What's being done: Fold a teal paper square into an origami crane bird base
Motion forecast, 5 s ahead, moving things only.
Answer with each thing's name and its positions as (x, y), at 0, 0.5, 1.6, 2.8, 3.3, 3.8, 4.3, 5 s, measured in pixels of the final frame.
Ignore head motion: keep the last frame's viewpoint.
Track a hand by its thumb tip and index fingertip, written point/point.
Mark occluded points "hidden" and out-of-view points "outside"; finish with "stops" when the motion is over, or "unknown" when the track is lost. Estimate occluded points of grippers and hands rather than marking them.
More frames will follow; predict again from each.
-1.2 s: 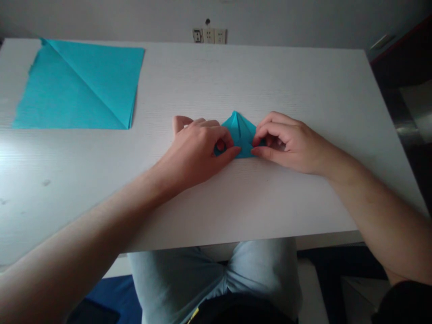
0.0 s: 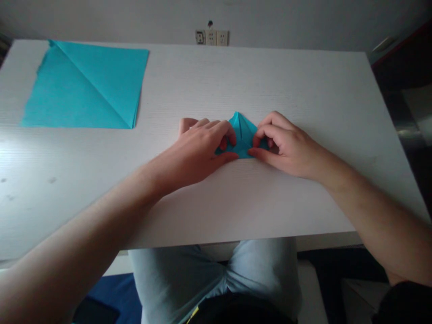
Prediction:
small folded teal origami paper: (242, 139) (241, 137) (240, 140) (245, 141) (244, 142) (247, 139) (252, 145) (251, 143)
left hand: (233, 154)/(230, 147) (234, 151)/(229, 142) (234, 149)/(238, 138) (238, 158)/(237, 118) (236, 149)/(241, 124) (233, 166)/(241, 128) (236, 145)/(231, 144) (232, 148)/(231, 149)
right hand: (248, 154)/(257, 150) (241, 155)/(244, 133) (249, 151)/(252, 148) (258, 137)/(251, 135) (263, 146)/(254, 146) (261, 144)/(247, 136) (258, 158)/(245, 128) (264, 150)/(260, 151)

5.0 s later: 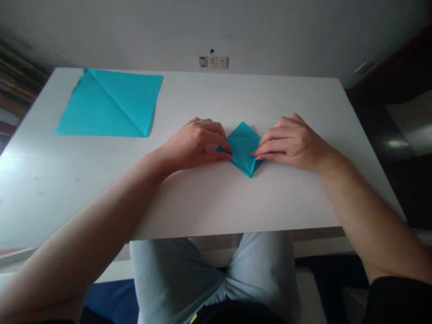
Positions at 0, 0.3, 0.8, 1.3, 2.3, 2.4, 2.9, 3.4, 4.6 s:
small folded teal origami paper: (245, 149) (245, 148) (243, 147) (243, 148) (241, 153) (241, 155) (243, 152) (239, 150) (236, 144)
left hand: (229, 153)/(228, 154) (230, 156)/(231, 153) (232, 157)/(232, 154) (230, 151)/(235, 152) (228, 141)/(233, 143) (228, 143)/(233, 145) (229, 145)/(236, 141) (222, 140)/(230, 137) (219, 133)/(217, 142)
right hand: (256, 155)/(253, 157) (257, 160)/(257, 158) (250, 158)/(249, 160) (254, 153)/(252, 158) (248, 150)/(246, 137) (246, 150)/(246, 140) (247, 143)/(241, 138) (245, 147)/(246, 127) (244, 138)/(248, 140)

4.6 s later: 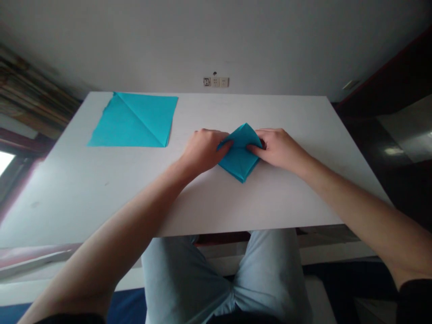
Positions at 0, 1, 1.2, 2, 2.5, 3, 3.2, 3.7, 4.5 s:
small folded teal origami paper: (241, 152) (247, 159) (247, 158) (242, 152) (240, 149) stops
left hand: (227, 143)/(224, 150) (238, 145)/(225, 157) (238, 145)/(225, 157) (229, 143)/(224, 150) (236, 138)/(231, 129) (231, 164)/(232, 142) (228, 163)/(234, 138) (231, 154)/(226, 146) (233, 156)/(230, 148)
right hand: (247, 147)/(251, 148) (242, 132)/(241, 136) (247, 125)/(244, 130) (240, 162)/(234, 148) (242, 161)/(230, 150) (244, 155)/(230, 154) (249, 156)/(233, 160) (245, 158)/(240, 163) (242, 165)/(239, 163)

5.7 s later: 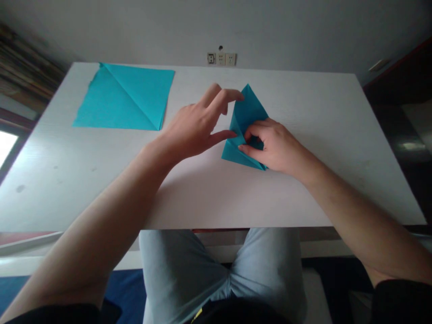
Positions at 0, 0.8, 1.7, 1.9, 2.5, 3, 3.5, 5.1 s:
left hand: (230, 134)/(238, 104) (232, 142)/(228, 139) (234, 147)/(232, 130) (235, 146)/(232, 131) (237, 146)/(233, 133) (231, 137)/(229, 132) (233, 127)/(234, 126) (242, 109)/(239, 109)
right hand: (239, 146)/(241, 146) (246, 145)/(243, 144) (249, 162)/(245, 140) (251, 151)/(249, 148) (251, 151)/(239, 147) (250, 152)/(235, 146) (249, 151)/(234, 148) (248, 148)/(232, 148)

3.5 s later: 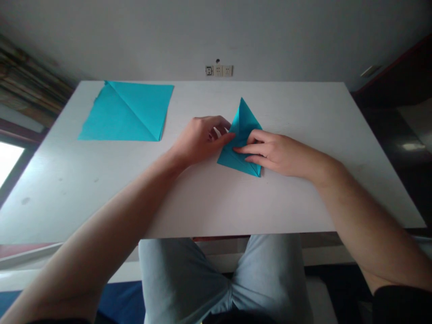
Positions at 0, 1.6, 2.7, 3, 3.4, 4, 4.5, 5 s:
left hand: (230, 136)/(230, 135) (237, 118)/(234, 119) (236, 110)/(244, 110) (244, 115)/(245, 113) (244, 117)/(239, 116) (250, 111)/(237, 116) (252, 111)/(237, 116) (254, 109)/(238, 114)
right hand: (245, 158)/(231, 155) (244, 155)/(229, 155) (244, 155)/(228, 155) (244, 154)/(229, 154) (244, 151)/(239, 148) (246, 153)/(242, 144) (246, 144)/(255, 120) (250, 140)/(263, 122)

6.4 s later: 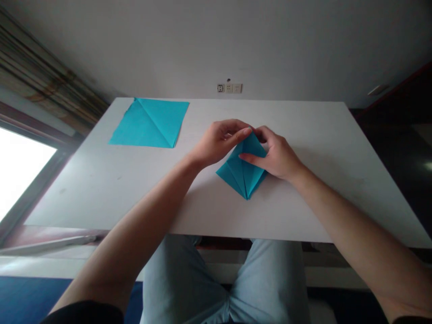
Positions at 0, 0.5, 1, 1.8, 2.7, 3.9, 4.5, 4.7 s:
left hand: (259, 130)/(252, 137) (258, 126)/(249, 134) (231, 163)/(232, 160) (233, 159)/(225, 160) (240, 146)/(229, 148) (245, 125)/(240, 136) (246, 125)/(243, 135) (245, 120)/(248, 132)
right hand: (238, 154)/(248, 142) (243, 175)/(235, 169) (247, 174)/(235, 171) (250, 176)/(244, 183) (246, 180)/(242, 184) stops

